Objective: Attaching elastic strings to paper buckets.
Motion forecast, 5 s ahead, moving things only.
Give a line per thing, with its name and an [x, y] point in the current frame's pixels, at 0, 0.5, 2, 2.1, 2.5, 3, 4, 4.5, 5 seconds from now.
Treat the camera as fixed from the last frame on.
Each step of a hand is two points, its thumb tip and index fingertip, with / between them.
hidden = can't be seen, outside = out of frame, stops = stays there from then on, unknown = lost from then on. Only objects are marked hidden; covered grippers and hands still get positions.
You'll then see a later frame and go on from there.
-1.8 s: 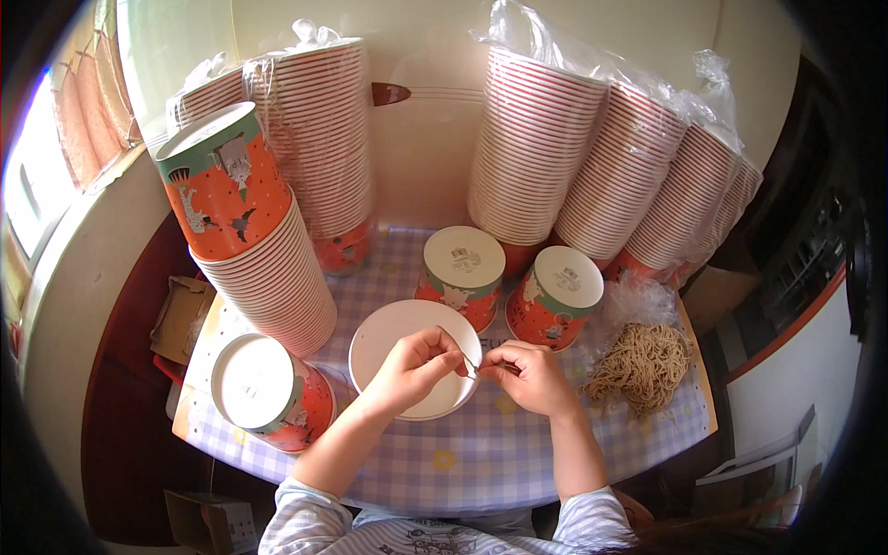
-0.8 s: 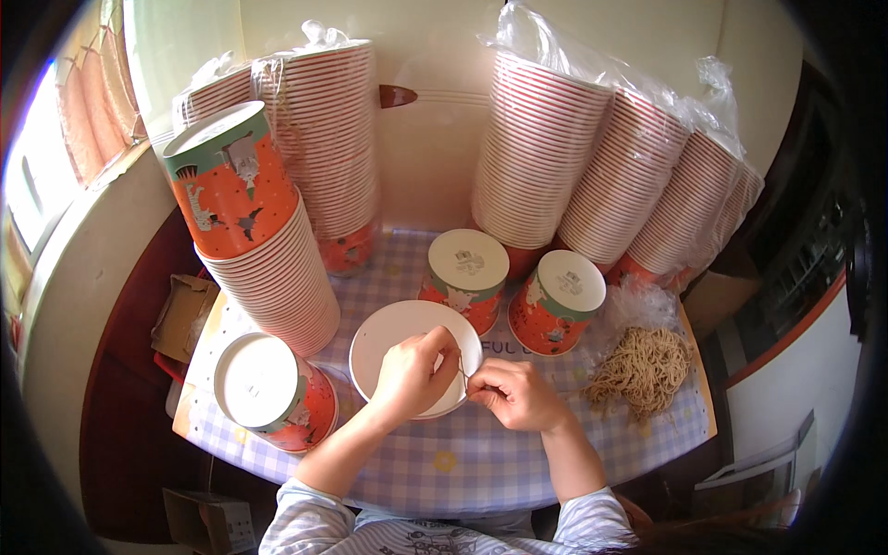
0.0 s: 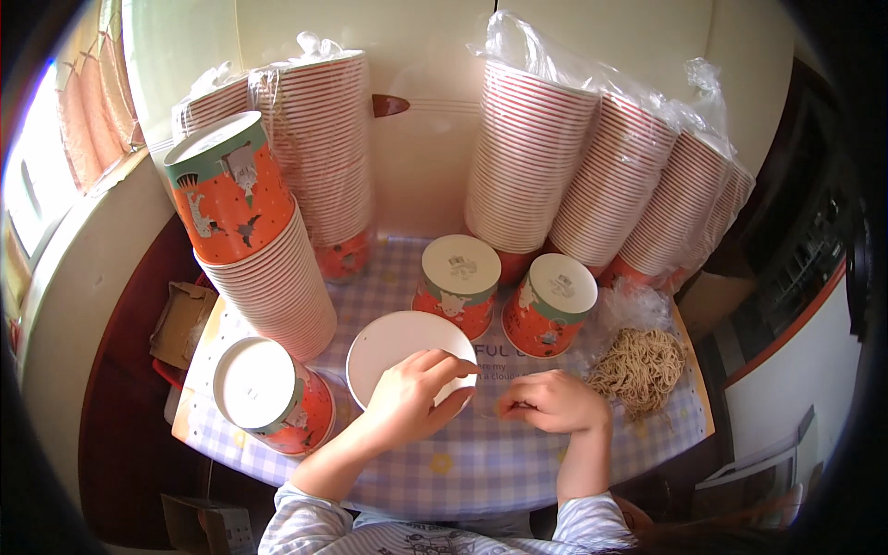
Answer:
orange paper bucket with white inside: [411, 361] [411, 361] [411, 361] [411, 361] [414, 367] [460, 357] [449, 355] [494, 375] [505, 381]
tan elastic string: [502, 407] [481, 427] [474, 435] [473, 435] [472, 436] [450, 457] [479, 480] [538, 511] [518, 442]
left hand: [461, 388]/[468, 373] outside/[419, 528] [474, 450]/[479, 452] [473, 445]/[478, 445] [469, 411]/[469, 412] [450, 416]/[454, 419] [388, 393]/[408, 363] [512, 437]/[530, 412] [510, 452]/[510, 433]
right hand: [507, 415]/[506, 407] [510, 434]/[513, 428] [477, 479]/[482, 480] [477, 482]/[481, 483] [484, 495]/[486, 496] [454, 529]/[455, 527] outside [618, 483]/[595, 495] [617, 418]/[570, 441]

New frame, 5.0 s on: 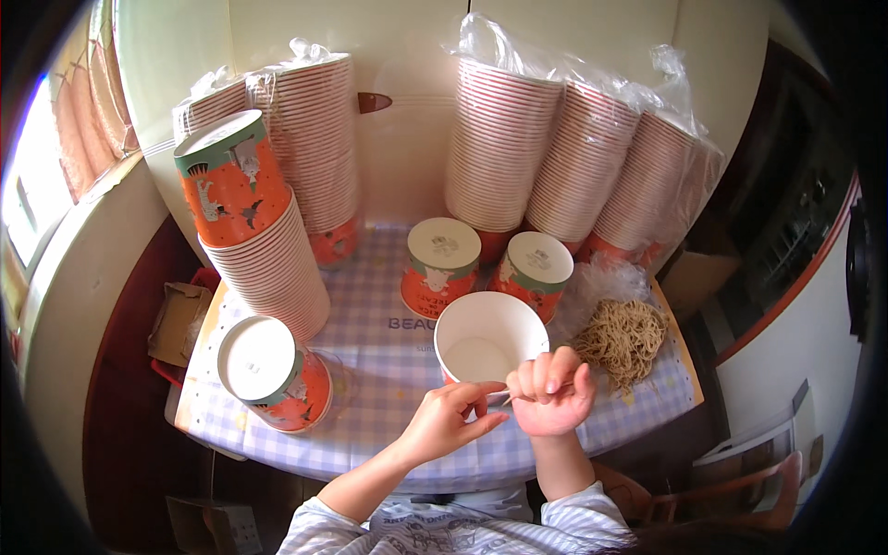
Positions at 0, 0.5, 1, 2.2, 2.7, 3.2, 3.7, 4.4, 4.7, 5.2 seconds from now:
orange paper bucket with white inside: [490, 344] [490, 353] [493, 350] [497, 359] [497, 359] [496, 357] [496, 365] [490, 351] stops
tan elastic string: [505, 397] [474, 318] [479, 337] [492, 355] [493, 354] [488, 349] [461, 358] [472, 339] [465, 335] [452, 318]
left hand: [500, 411]/[498, 393] [425, 319]/[426, 318] [425, 335]/[428, 336] [447, 356]/[449, 355] [450, 359]/[452, 358] [441, 361]/[442, 359] [438, 360]/[440, 358] [452, 342]/[457, 338] [443, 348]/[446, 341] [444, 344]/[447, 343]
right hand: [594, 364]/[553, 390] [462, 322]/[448, 299] [453, 339]/[450, 333] [470, 369]/[463, 351] [464, 367]/[460, 353] [463, 363]/[461, 359] [479, 375]/[481, 372] [484, 338]/[492, 333] [480, 317]/[486, 317] [461, 329]/[468, 319]

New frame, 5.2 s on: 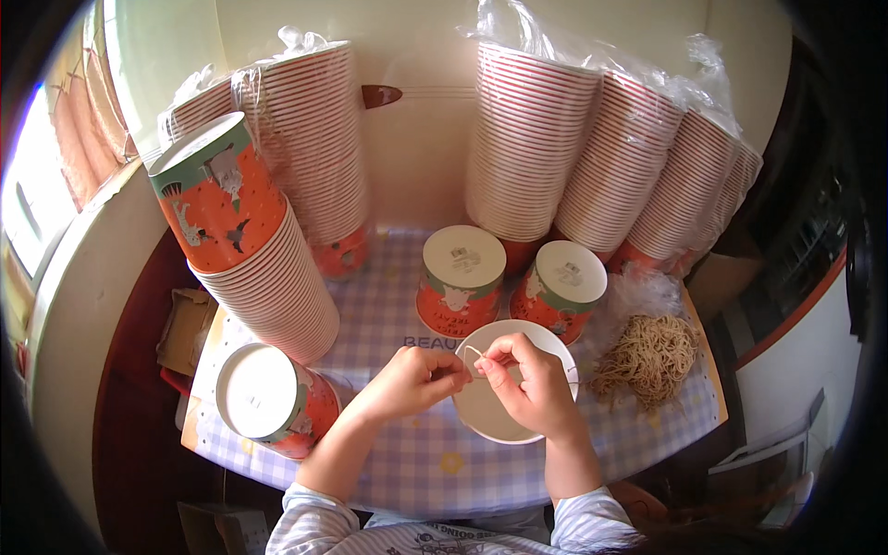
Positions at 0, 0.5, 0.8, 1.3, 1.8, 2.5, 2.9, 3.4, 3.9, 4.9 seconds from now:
orange paper bucket with white inside: [512, 382] [509, 368] [523, 364] stops
tan elastic string: [472, 351] [459, 327] [488, 362] [481, 368] [490, 366] stops
left hand: [462, 378]/[465, 375] [449, 351]/[455, 362] [467, 364]/[472, 373] [475, 365]/[471, 365] [471, 355]/[462, 359] [474, 376]/[479, 361] [477, 364]/[482, 355] [485, 373]/[480, 369] [488, 370]/[478, 367] [484, 372]/[479, 360]
right hand: [482, 367]/[490, 356] [467, 397]/[465, 332] [500, 369]/[495, 337] [486, 375]/[489, 366] [494, 367]/[497, 363] [498, 367]/[501, 363] stops

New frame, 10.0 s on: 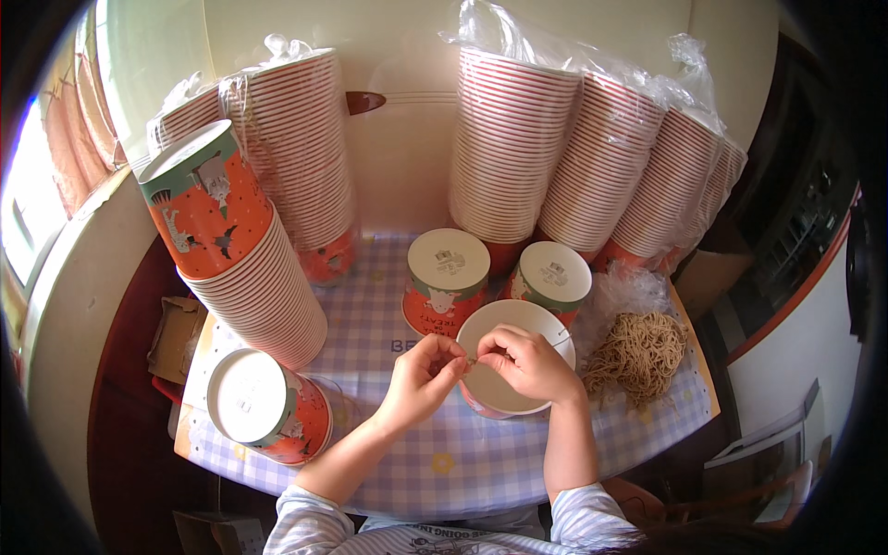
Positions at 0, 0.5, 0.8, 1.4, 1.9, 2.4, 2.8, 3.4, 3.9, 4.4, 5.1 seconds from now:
right hand: [482, 358]/[488, 352] [482, 359]/[489, 354] [481, 359]/[486, 355] [482, 360]/[488, 355] [481, 367]/[485, 362] [486, 349]/[491, 347] [485, 348]/[490, 345] [477, 356]/[483, 351] [483, 349]/[488, 348] [479, 354]/[491, 339] [521, 342]/[531, 336]

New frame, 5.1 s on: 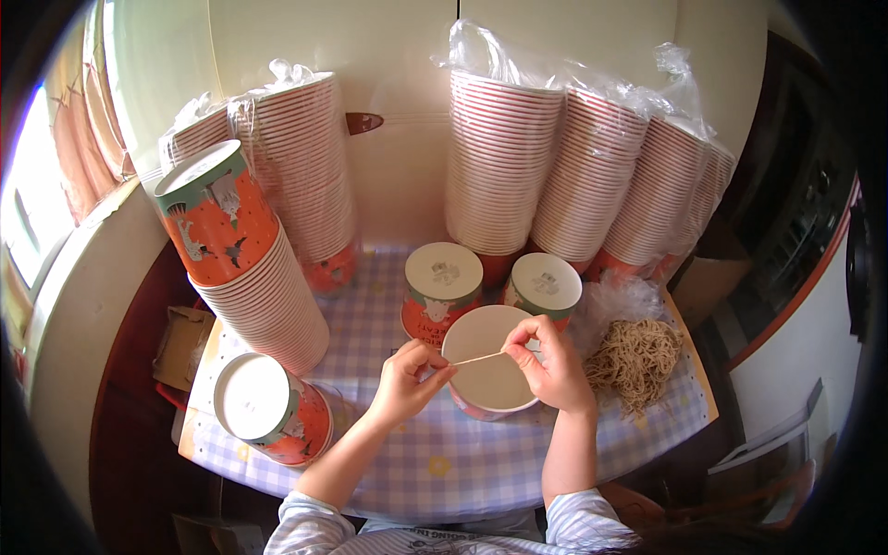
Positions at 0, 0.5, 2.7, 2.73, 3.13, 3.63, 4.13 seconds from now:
orange paper bucket with white inside: [493, 362] [480, 392] [466, 376] stops
tan elastic string: [479, 358] [514, 405] [523, 388] [523, 388] [519, 390] stops
left hand: [452, 371]/[443, 369] [445, 460]/[438, 458] [458, 444]/[462, 440] [457, 444]/[460, 439] [467, 449]/[459, 443] [455, 435]/[450, 436] [455, 428]/[451, 431]
right hand: [508, 345]/[518, 339] [467, 479]/[463, 453] [468, 461]/[470, 453] [466, 461]/[468, 455] [469, 457]/[474, 459] [465, 461]/[463, 460] [466, 464]/[464, 466]

